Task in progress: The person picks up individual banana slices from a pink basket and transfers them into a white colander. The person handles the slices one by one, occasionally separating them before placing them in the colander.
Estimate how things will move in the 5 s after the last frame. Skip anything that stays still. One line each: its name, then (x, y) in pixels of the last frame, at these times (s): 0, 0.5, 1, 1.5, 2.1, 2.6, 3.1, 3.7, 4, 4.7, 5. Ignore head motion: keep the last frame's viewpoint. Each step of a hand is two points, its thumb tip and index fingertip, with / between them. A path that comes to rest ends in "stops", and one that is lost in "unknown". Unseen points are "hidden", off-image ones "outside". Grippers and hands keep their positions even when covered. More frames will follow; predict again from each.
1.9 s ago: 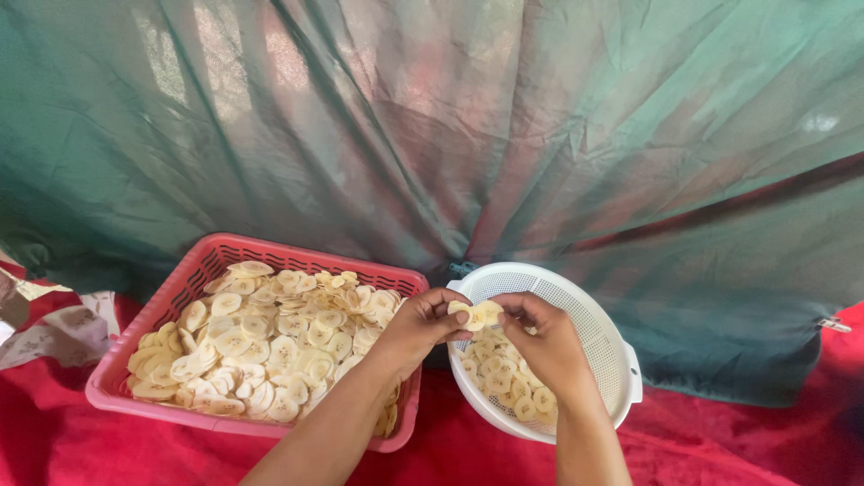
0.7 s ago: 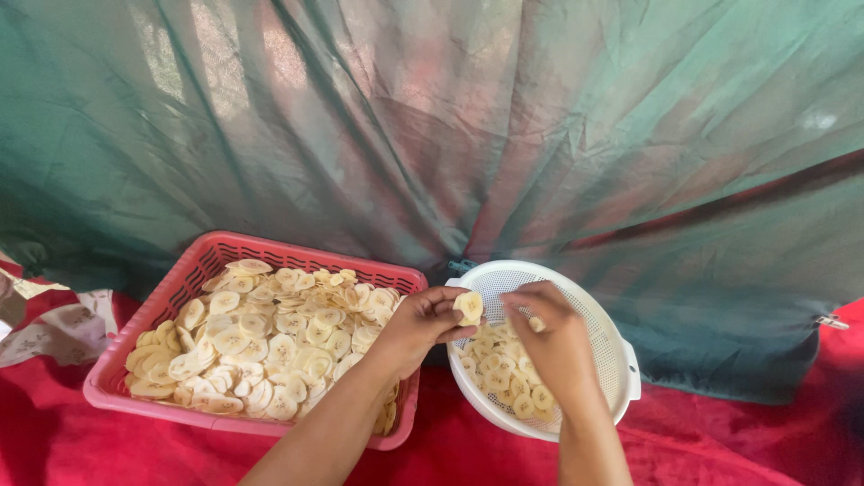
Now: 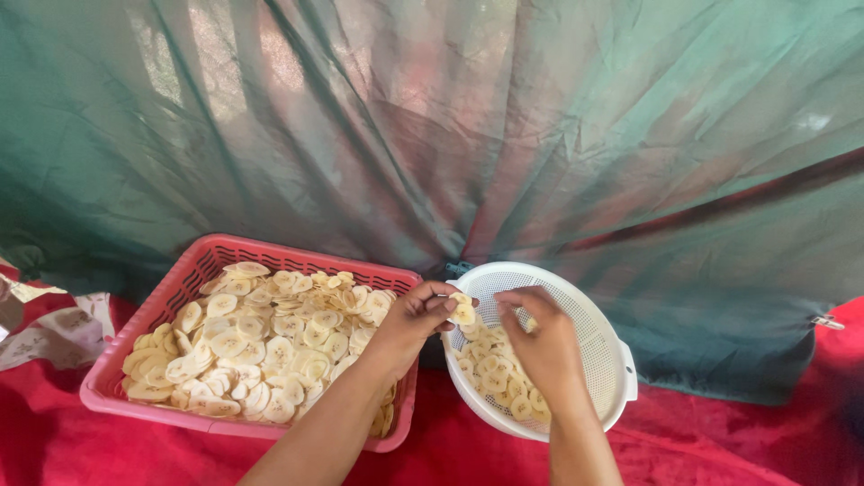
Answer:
stack of banana slices: (462, 311) (461, 319) (463, 313) (513, 304) hidden hidden hidden hidden hidden hidden hidden
stack of banana slices: hidden hidden hidden hidden hidden hidden hidden (377, 291) (422, 275) (471, 312) (468, 306)
left hand: (454, 301)/(460, 297) (458, 305)/(460, 305) (455, 301)/(462, 306) (414, 269)/(412, 273) (375, 293)/(380, 277) (369, 301)/(379, 286) (367, 312)/(376, 304) (383, 292)/(393, 277) (421, 262)/(427, 257) (462, 316)/(480, 293) (457, 305)/(472, 288)
right hand: (501, 310)/(500, 296) (476, 326)/(478, 300) (489, 320)/(494, 293) (517, 307)/(525, 288) (551, 303)/(555, 286) (553, 301)/(554, 285) (544, 303)/(547, 287) (530, 306)/(533, 290) (492, 313)/(484, 292) (492, 308)/(485, 288) (517, 295)/(519, 282)

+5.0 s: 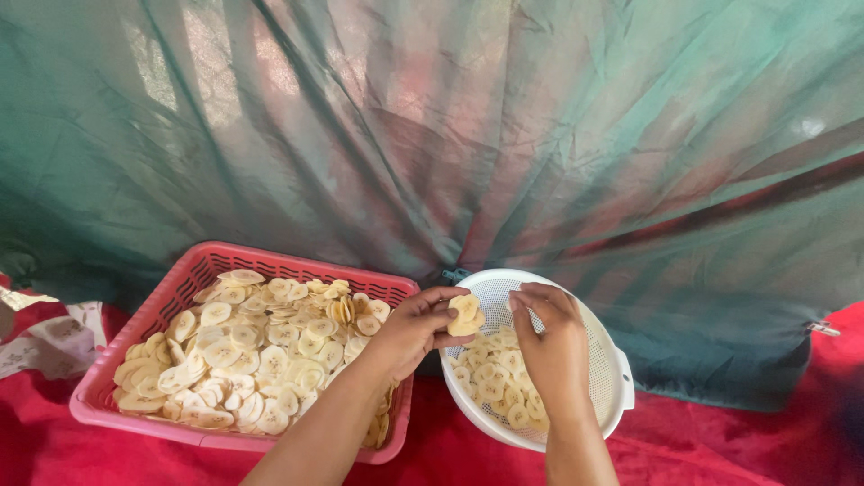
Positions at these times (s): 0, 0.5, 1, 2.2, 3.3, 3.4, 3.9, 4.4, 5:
right hand: (513, 304)/(515, 290) (476, 322)/(480, 304) (504, 310)/(507, 297) (476, 324)/(483, 300) (497, 310)/(494, 295) (509, 302)/(514, 293) (468, 327)/(464, 303) (527, 301)/(521, 284) (472, 335)/(466, 319)

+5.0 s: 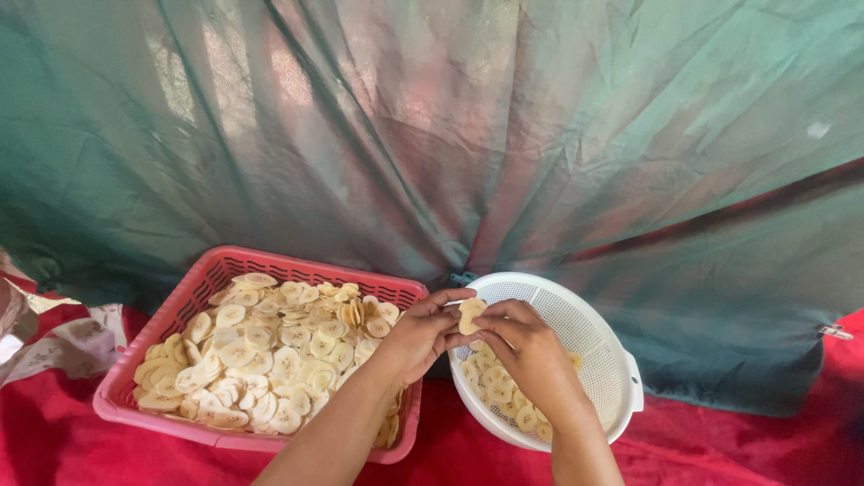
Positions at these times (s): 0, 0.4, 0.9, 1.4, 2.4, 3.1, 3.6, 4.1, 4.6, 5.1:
left hand: (456, 312)/(473, 296) (461, 312)/(475, 296) (459, 317)/(474, 295) (456, 312)/(472, 292) (472, 315)/(480, 302) (465, 322)/(480, 299) (477, 324)/(484, 297) (457, 301)/(466, 288) (458, 312)/(470, 291) (457, 314)/(470, 297)
right hand: (482, 338)/(476, 321) (487, 334)/(481, 321) (510, 310)/(510, 296) (482, 332)/(475, 317) (480, 327)/(478, 304) (525, 308)/(523, 293) (474, 324)/(492, 296) (534, 304)/(529, 291) (479, 329)/(478, 312) (490, 317)/(491, 306)

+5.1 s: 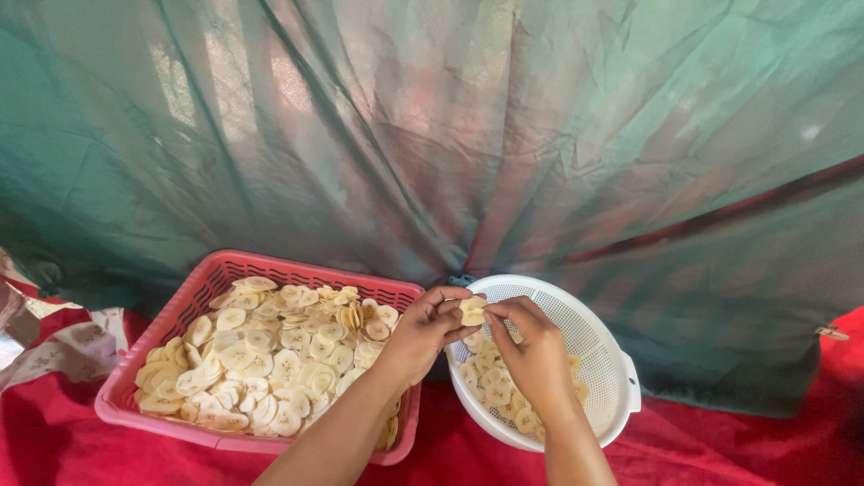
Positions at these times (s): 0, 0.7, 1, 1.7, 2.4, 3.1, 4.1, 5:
stack of banana slices: (473, 311) (479, 321) (475, 317) (497, 313) hidden hidden hidden hidden
stack of banana slices: hidden hidden hidden hidden hidden (440, 283) (472, 318) (465, 312)
left hand: (456, 317)/(468, 299) (467, 316)/(479, 308) (463, 312)/(475, 306) (463, 311)/(463, 285) (348, 325)/(351, 320) (424, 275)/(441, 278) (463, 316)/(479, 306) (465, 315)/(471, 302)
right hand: (488, 320)/(489, 308) (485, 329)/(487, 308) (487, 333)/(492, 323) (507, 311)/(505, 297) (523, 309)/(524, 296) (481, 324)/(477, 304) (491, 315)/(489, 299) (488, 331)/(483, 302)

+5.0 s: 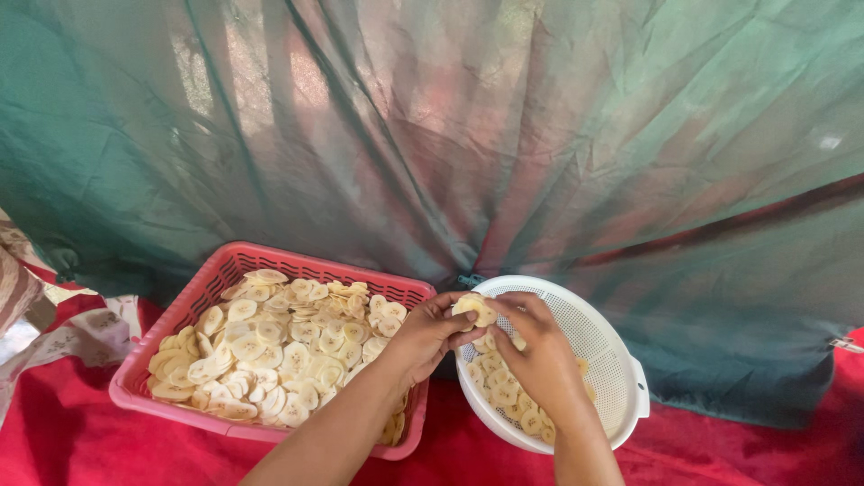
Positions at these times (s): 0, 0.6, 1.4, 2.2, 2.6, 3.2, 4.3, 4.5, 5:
right hand: (497, 330)/(492, 301) (515, 314)/(518, 299) (515, 307)/(514, 292) (495, 320)/(489, 302) (527, 301)/(528, 288) (513, 308)/(513, 300) (537, 305)/(540, 298) (489, 335)/(486, 310) (541, 302)/(539, 293)

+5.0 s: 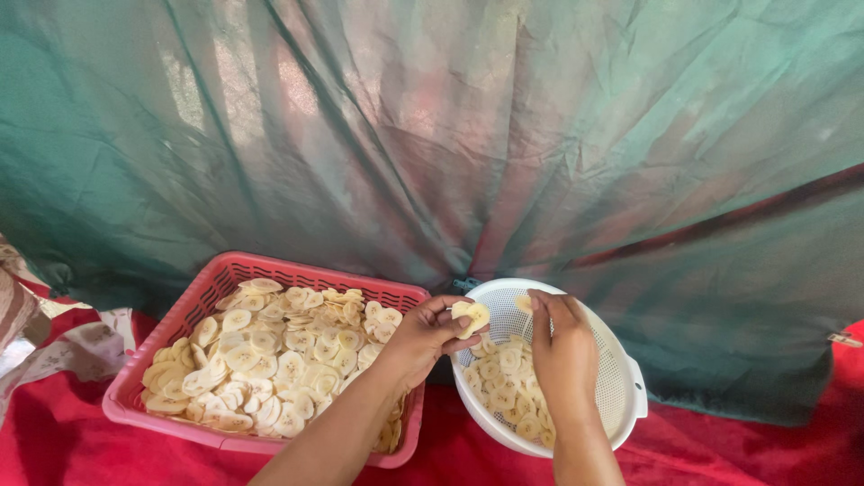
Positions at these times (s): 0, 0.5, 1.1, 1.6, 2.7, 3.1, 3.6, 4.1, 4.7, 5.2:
stack of banana slices: (470, 317) (470, 321) (467, 311) (474, 307) (476, 314) (477, 319) (477, 321) (473, 313) (475, 313) (498, 312)
right hand: (537, 304)/(535, 295) (486, 329)/(486, 318) (476, 344)/(471, 318) (496, 314)/(492, 299) (520, 306)/(518, 293) (490, 322)/(486, 309) (491, 330)/(486, 308) (537, 304)/(534, 290) (530, 310)/(522, 292) (501, 318)/(500, 292)

